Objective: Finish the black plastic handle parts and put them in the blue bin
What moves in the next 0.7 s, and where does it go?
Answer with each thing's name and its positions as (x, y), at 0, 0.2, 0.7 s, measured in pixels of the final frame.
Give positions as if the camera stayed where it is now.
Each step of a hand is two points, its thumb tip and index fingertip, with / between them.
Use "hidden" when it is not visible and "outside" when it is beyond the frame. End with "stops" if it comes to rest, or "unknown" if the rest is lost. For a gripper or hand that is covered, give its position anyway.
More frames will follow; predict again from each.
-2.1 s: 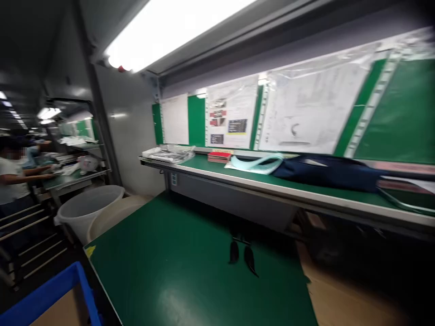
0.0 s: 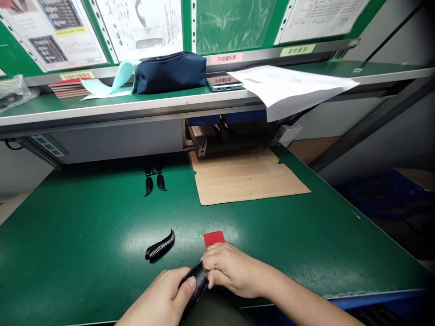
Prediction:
blue utility knife: (218, 252) (215, 258) (237, 244)
black plastic handle part: (194, 288) (186, 280) (186, 279)
left hand: (200, 274)/(204, 293) (190, 261)/(191, 253) (188, 258)/(189, 254)
right hand: (207, 282)/(217, 283) (215, 265)/(210, 268) (197, 275)/(210, 263)

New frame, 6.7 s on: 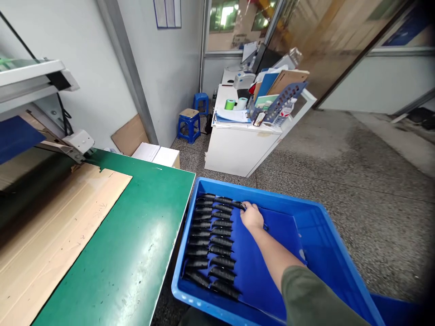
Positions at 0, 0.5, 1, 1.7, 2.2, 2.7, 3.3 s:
black plastic handle part: (238, 206) (229, 248) hidden hidden hidden hidden hidden
right hand: (239, 206)/(242, 204) outside unknown

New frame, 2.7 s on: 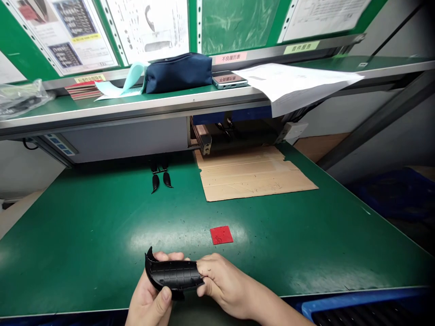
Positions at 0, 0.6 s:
black plastic handle part: (173, 274) (168, 255)
left hand: (163, 283)/(163, 257) (165, 261)/(161, 241)
right hand: (198, 289)/(209, 289) (184, 282)/(190, 267)

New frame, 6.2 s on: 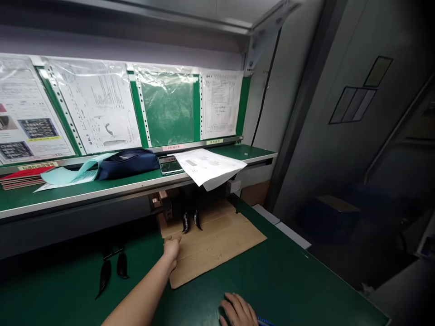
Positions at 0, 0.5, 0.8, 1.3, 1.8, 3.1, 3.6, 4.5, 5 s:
black plastic sprue with handle parts: (191, 216) (201, 221) (178, 253) outside outside outside outside outside outside

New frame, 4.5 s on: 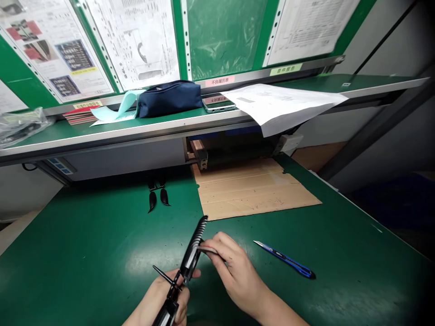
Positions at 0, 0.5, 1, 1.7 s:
red square pad: (211, 253) (233, 261) (249, 271) (249, 271)
black plastic sprue with handle parts: (178, 281) (169, 273) (208, 284) (184, 284)
left hand: (186, 270)/(200, 274) (172, 250)/(174, 272) (215, 284)/(201, 298) (190, 274)/(167, 270)
right hand: (211, 256)/(198, 258) (233, 268)/(226, 260) (209, 289)/(211, 283) (227, 274)/(216, 272)

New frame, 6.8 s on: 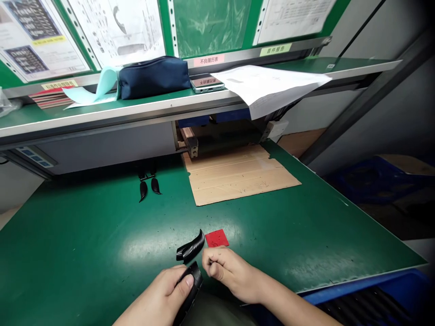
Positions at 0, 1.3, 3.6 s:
blue utility knife: (211, 263) (229, 246) hidden
black plastic handle part: (188, 290) (184, 283) outside
left hand: (196, 272)/(202, 289) (188, 268)/(191, 266) unknown
right hand: (210, 270)/(214, 277) (193, 280)/(205, 270) outside

